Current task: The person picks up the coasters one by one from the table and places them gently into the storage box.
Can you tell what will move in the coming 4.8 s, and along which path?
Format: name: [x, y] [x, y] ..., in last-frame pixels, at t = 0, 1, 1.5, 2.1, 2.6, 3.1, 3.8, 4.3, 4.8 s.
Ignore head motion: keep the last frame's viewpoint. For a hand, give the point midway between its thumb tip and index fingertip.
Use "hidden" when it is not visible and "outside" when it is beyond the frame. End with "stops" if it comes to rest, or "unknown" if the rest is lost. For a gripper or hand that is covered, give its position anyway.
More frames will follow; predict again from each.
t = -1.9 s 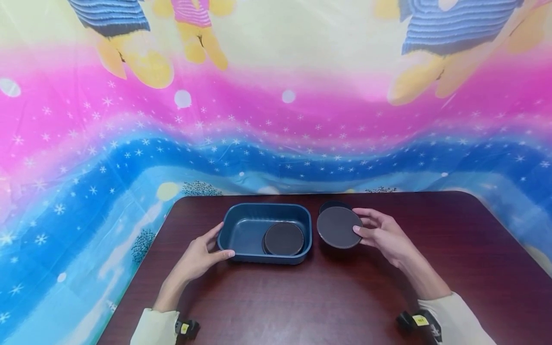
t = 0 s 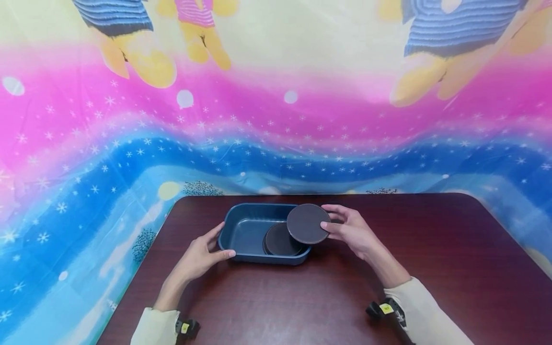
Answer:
round dark brown coaster: [309, 223] [296, 226] [292, 227] [290, 229] [288, 230] [288, 233] stops
right hand: [324, 215] [310, 215] [306, 217] [303, 218] [300, 220] [298, 221] [311, 217] [323, 215] [339, 212]

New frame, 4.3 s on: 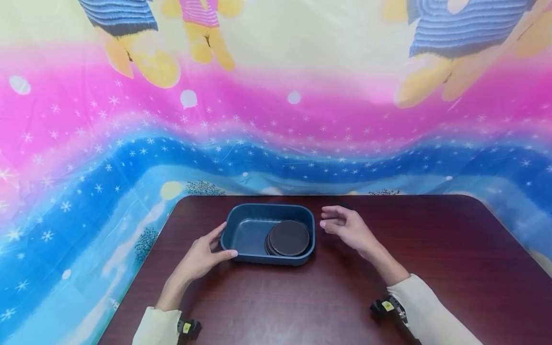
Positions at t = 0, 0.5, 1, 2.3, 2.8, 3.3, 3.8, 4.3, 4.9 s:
round dark brown coaster: [341, 216] [341, 216] [341, 216] [341, 213] [341, 217] [340, 216] [344, 219] [355, 229] [360, 230]
right hand: [325, 216] [341, 213] [352, 207] [343, 207] [342, 214] [344, 210] [352, 210] [367, 219] [373, 220]

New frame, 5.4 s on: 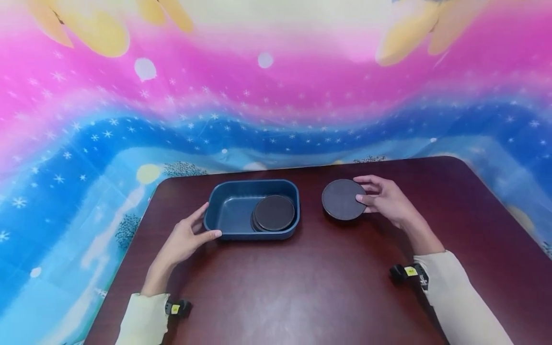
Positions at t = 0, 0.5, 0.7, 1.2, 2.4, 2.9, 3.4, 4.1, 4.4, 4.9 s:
round dark brown coaster: [344, 199] [342, 202] [340, 202] [338, 200] [310, 194] [299, 195] [288, 197] [280, 200] [278, 203] [276, 205]
right hand: [357, 188] [356, 190] [355, 190] [353, 189] [325, 183] [313, 184] [303, 185] [293, 188] [290, 190] [286, 192]

